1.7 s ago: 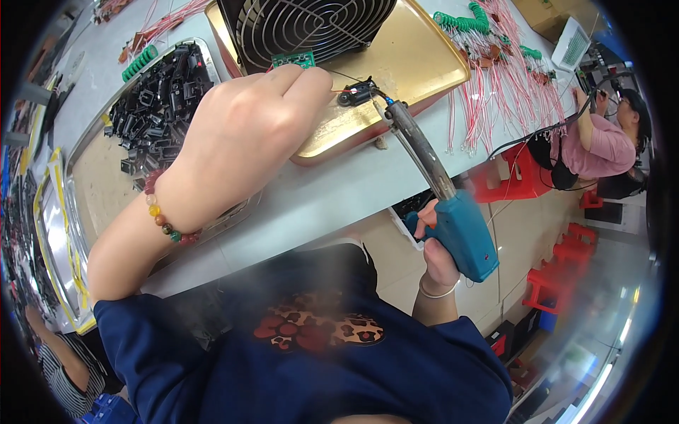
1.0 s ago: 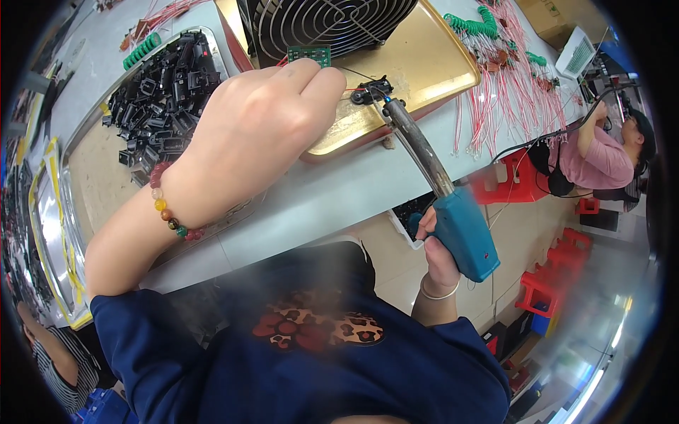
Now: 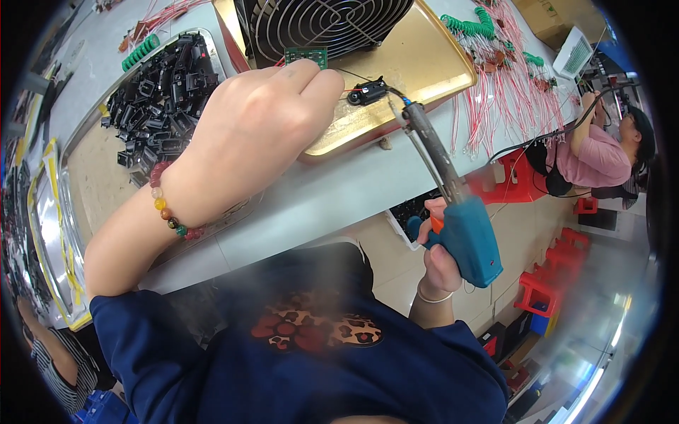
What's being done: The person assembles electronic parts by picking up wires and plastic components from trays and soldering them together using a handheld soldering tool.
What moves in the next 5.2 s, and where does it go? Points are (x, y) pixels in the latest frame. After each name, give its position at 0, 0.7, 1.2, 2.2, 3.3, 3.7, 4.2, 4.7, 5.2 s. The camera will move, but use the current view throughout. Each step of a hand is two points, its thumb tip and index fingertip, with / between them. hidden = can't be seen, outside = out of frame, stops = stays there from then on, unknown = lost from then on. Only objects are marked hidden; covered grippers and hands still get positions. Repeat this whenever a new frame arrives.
teal soldering gun: (459, 209) (449, 205) (463, 209) (469, 211) (467, 193) (465, 191) (462, 200) (466, 204) (470, 203)
green circuit board with wires: (306, 57) (306, 56) (306, 58) hidden (25, 253) (59, 245) (56, 247) stops
black plastic battery holder: (367, 92) (367, 92) (367, 92) (379, 92) (36, 241) (57, 224) (54, 224) stops
black plastic battery holder: hidden hidden hidden hidden (182, 188) (182, 188) (182, 188) (153, 182) (134, 196)
left hand: (313, 99)/(317, 91) (314, 100)/(319, 91) (314, 102)/(318, 92) (323, 104)/(315, 89) (25, 248)/(24, 232) (49, 248)/(49, 237) (65, 204)/(59, 189) (149, 190)/(148, 173) (134, 201)/(131, 184)
right hand: (435, 247)/(437, 211) (424, 238)/(423, 225) (434, 250)/(444, 202) (440, 247)/(451, 204) (444, 238)/(446, 190) (439, 234)/(444, 189) (434, 244)/(438, 193) (439, 244)/(443, 198) (442, 242)/(445, 197)

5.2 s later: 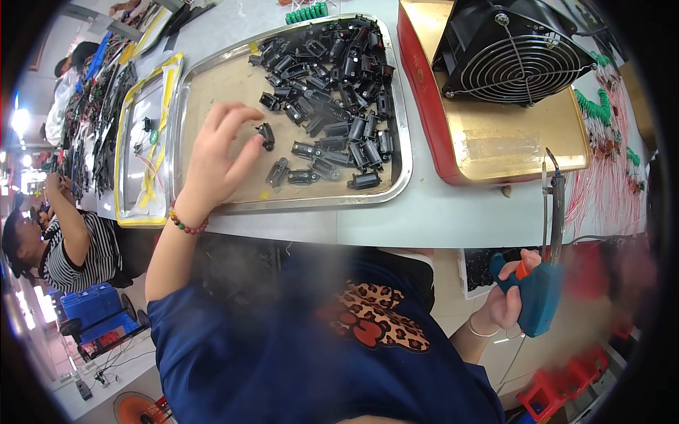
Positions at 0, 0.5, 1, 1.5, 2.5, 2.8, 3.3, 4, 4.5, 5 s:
teal soldering gun: (546, 269) (549, 274) (549, 284) (553, 276) (550, 279) (555, 291) (555, 288) (552, 278) (553, 272) (552, 279)
black plastic battery holder: (265, 136) (270, 129) (477, 137) stops
black plastic battery holder: (278, 172) (278, 172) hidden hidden (383, 112) (533, 141) (516, 141) stops
green circuit board with wires: hidden hidden hidden hidden hidden hidden hidden outside (214, 127) (247, 124)
left hand: (260, 140)/(264, 124) (259, 138)/(260, 127) (467, 144)/(471, 134) (285, 160)/(277, 150) (359, 131)/(364, 113) (522, 143)/(521, 130) (424, 88)/(427, 82) outside (209, 153)/(202, 149) (254, 136)/(232, 133)
right hand: (511, 294)/(530, 256) (512, 296)/(531, 258) (514, 300)/(533, 265) (515, 299)/(534, 261) (509, 300)/(533, 260) (517, 306)/(539, 271) (517, 306)/(538, 274) (515, 296)/(538, 262) (513, 297)/(538, 257) (511, 302)/(535, 263)

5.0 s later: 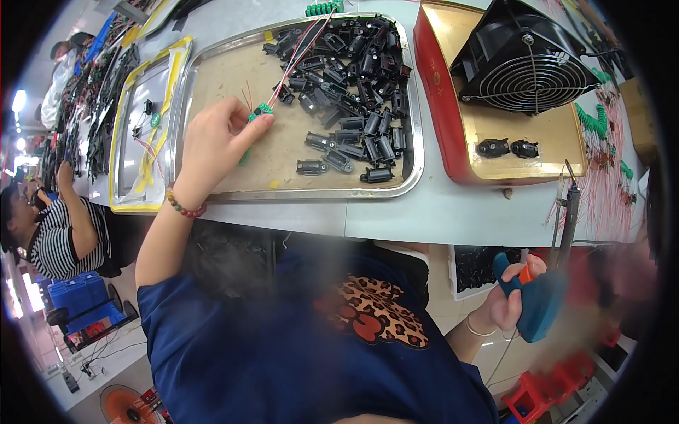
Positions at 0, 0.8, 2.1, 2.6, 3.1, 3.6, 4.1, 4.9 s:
teal soldering gun: (551, 278) (549, 283) (542, 281) (532, 279) (520, 271) (514, 264) (514, 261) (530, 268)
green circuit board with wires: (260, 111) (380, 84) (457, 116) (454, 119) hidden hidden hidden hidden
left hand: (267, 124)/(243, 120) (398, 103)/(408, 112) (469, 133)/(465, 126) (470, 138)/(465, 135) (481, 124)/(463, 123) stops
right hand: (512, 299)/(535, 263) (513, 302)/(535, 266) (517, 296)/(529, 263) (509, 292)/(513, 261) (493, 282)/(502, 267) (481, 284)/(493, 270) (480, 281)/(490, 271) (504, 288)/(506, 259)

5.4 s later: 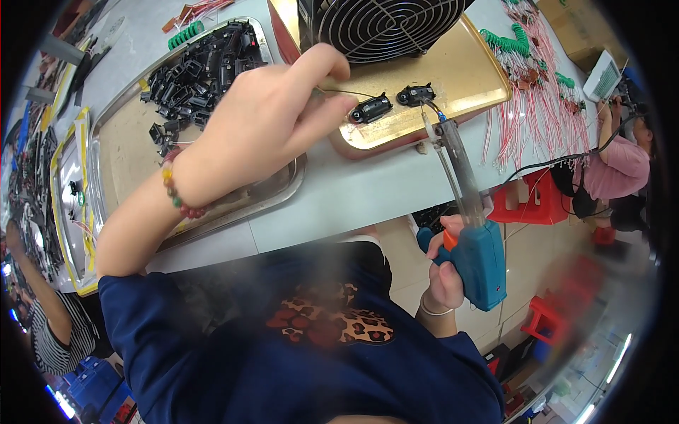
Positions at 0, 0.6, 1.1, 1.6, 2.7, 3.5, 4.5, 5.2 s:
teal soldering gun: (476, 230) (456, 223) (454, 222) (455, 221) (478, 224) (495, 217) (489, 216) (450, 214)
black plastic battery holder: (370, 108) (370, 108) (370, 108) (370, 108) (370, 108) (105, 140) (58, 203) hidden
green circuit board with wires: hidden (313, 79) (314, 67) (314, 69) (319, 68) (56, 173) (61, 225) hidden
left hand: (336, 107)/(328, 97) (313, 124)/(328, 109) (318, 113)/(324, 103) (316, 111)/(321, 101) (321, 114)/(327, 104) (62, 129)/(71, 130) (180, 171)/(170, 172) (174, 44)/(177, 51)
right hand: (445, 267)/(449, 219) (429, 253)/(434, 235) (426, 252)/(434, 238) (425, 250)/(432, 242) (449, 260)/(445, 229) (466, 254)/(473, 214) (457, 257)/(464, 214) (430, 236)/(435, 219)

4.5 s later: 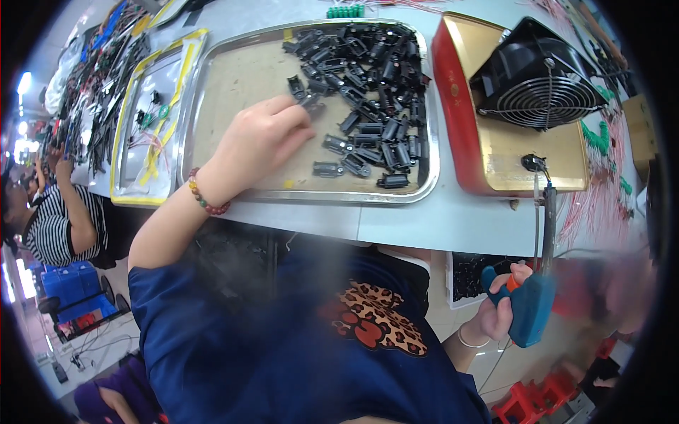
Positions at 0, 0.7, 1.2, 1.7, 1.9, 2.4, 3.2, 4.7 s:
teal soldering gun: (539, 280) (507, 269) (501, 238) (494, 228) (493, 231) (491, 234) (498, 241) (511, 254)
green circuit board with wires: hidden hidden hidden hidden hidden hidden (245, 78) (487, 129)
left hand: (307, 133)/(296, 129) (318, 15)/(317, 23) unknown
right hand: (504, 305)/(521, 271) (486, 281)/(494, 268) (479, 273)/(503, 259) (474, 265)/(497, 248) (473, 268)/(498, 253) (472, 267)/(496, 249) (480, 269)/(504, 250) (490, 273)/(510, 254)

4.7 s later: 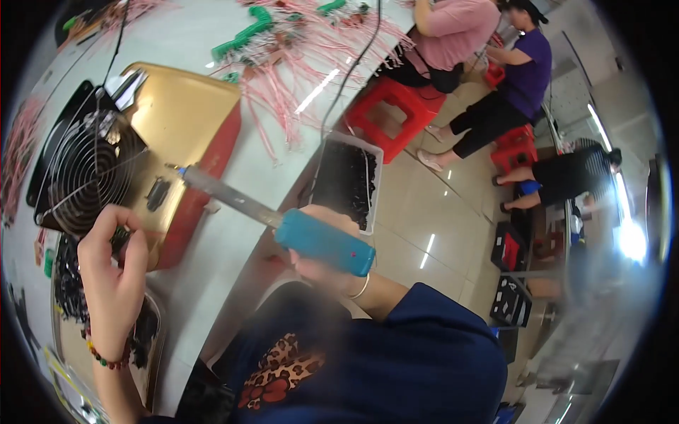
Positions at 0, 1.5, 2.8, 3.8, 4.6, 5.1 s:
teal soldering gun: (289, 227) (327, 201) (312, 201) (310, 197) (319, 197) (319, 197)
left hand: (134, 233)/(133, 235) (145, 208)/(141, 202) (152, 199)/(148, 192) stops
right hand: (297, 260)/(286, 230) (313, 246)/(306, 209) (307, 253)/(304, 214) (306, 251)/(301, 213) (313, 250)/(302, 206) (312, 251)/(301, 205)

